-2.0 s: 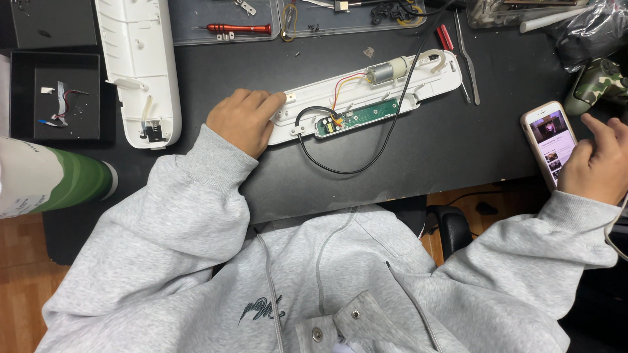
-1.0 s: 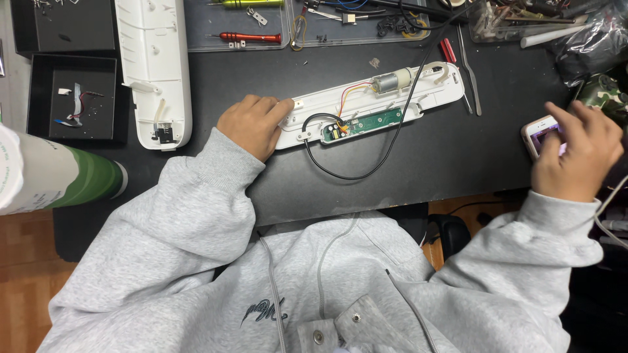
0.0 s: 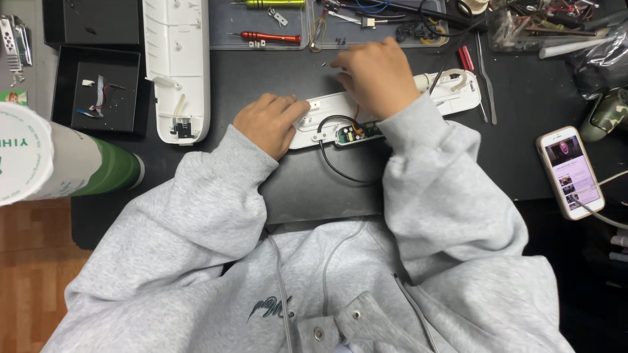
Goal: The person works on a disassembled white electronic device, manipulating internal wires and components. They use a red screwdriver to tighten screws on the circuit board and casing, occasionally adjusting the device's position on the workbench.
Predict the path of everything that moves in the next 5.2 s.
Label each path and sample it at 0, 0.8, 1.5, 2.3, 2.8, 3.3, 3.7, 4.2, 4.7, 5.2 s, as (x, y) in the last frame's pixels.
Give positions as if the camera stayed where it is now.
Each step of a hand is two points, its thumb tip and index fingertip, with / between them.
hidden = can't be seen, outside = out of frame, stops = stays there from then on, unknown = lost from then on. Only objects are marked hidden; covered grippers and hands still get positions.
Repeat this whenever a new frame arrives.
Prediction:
tiny screw: (324, 65) hidden hidden hidden hidden (311, 101) stops
right hand: (340, 77)/(335, 69) (324, 76)/(319, 77) (319, 103)/(315, 102) (321, 101)/(318, 102) (320, 103)/(317, 103) (320, 100)/(315, 96) stops

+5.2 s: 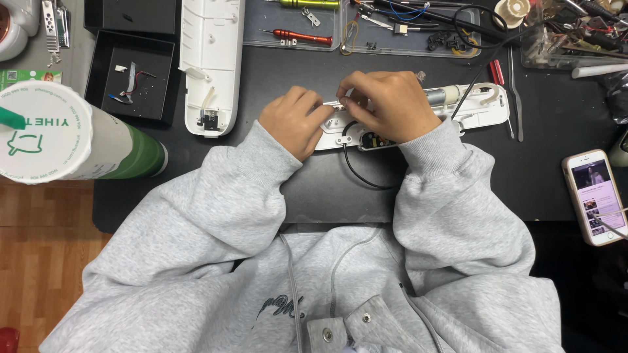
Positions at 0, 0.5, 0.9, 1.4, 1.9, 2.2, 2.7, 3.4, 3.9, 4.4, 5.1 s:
right hand: (346, 99)/(342, 93) (346, 97)/(342, 91) (345, 97)/(342, 90) (345, 97)/(342, 90) (346, 97)/(343, 90) (348, 99)/(346, 92) (350, 96)/(350, 102) (347, 98)/(353, 106) (344, 104)/(344, 108) stops

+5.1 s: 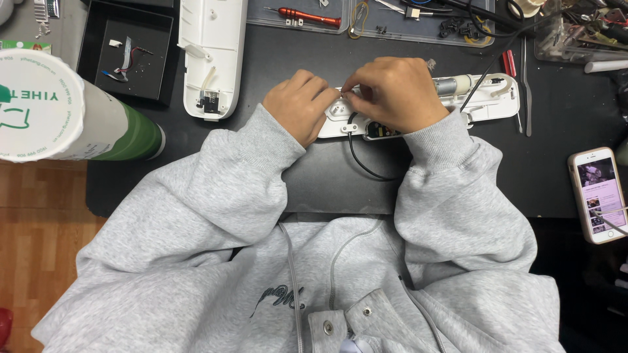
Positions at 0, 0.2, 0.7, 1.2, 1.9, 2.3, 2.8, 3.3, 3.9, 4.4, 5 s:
red-handled screwdriver: (511, 70) (511, 70) (511, 70) (511, 70) (511, 70) (511, 70) (511, 70) (511, 70) (514, 68) (620, 12) (392, 30)
right hand: (348, 92)/(348, 92) (350, 90)/(349, 91) (348, 91)/(351, 91) (348, 95)/(354, 93) (349, 93)/(352, 92) (350, 93)/(353, 92) (358, 86)/(356, 88) (562, 45)/(555, 36) (505, 66)/(516, 58) outside (385, 32)/outside

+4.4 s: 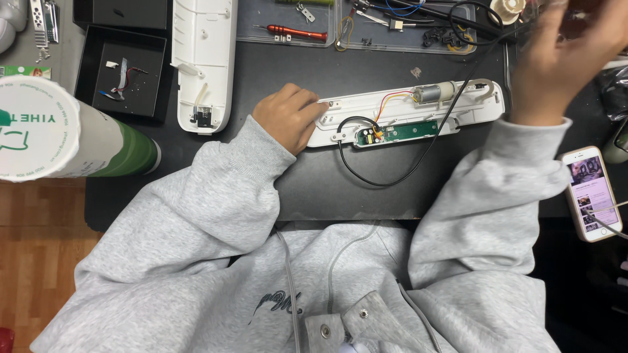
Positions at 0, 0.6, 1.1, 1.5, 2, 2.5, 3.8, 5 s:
red-handled screwdriver: (574, 22) (350, 51) (348, 56) (348, 56) (346, 55) (340, 57) (344, 51) (343, 63)
right hand: outside (361, 47)/(376, 15) (354, 51)/(367, 18) (355, 50)/(368, 17) (347, 55)/(363, 22) (340, 55)/(353, 20) (335, 50)/(354, 12) (332, 63)/(341, 23)

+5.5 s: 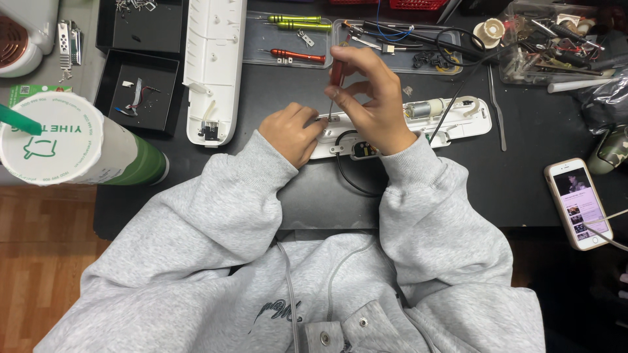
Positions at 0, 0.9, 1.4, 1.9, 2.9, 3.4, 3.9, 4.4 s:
right hand: (328, 87)/(333, 54) (332, 84)/(328, 56) (325, 89)/(330, 61) (327, 89)/(331, 64) (322, 95)/(337, 70) (331, 92)/(337, 70) (329, 92)/(340, 69) (327, 92)/(342, 67)

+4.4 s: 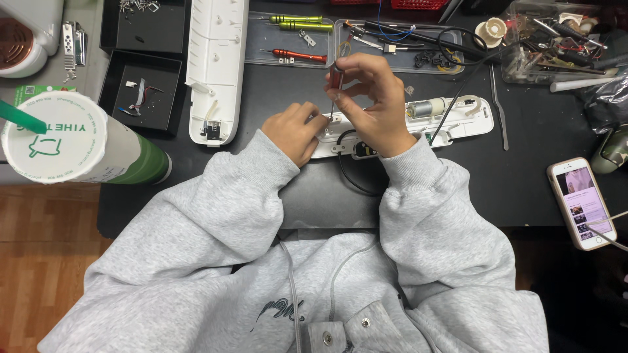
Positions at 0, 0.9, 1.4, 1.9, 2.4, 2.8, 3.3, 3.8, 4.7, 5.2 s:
left hand: (313, 134)/(322, 122) (316, 125)/(321, 116) stops
right hand: (329, 89)/(343, 64) (333, 87)/(352, 62) (331, 89)/(356, 64) (332, 89)/(358, 64) (335, 87)/(359, 66) (343, 88)/(358, 69) (335, 90)/(357, 72) (334, 89)/(344, 66) stops

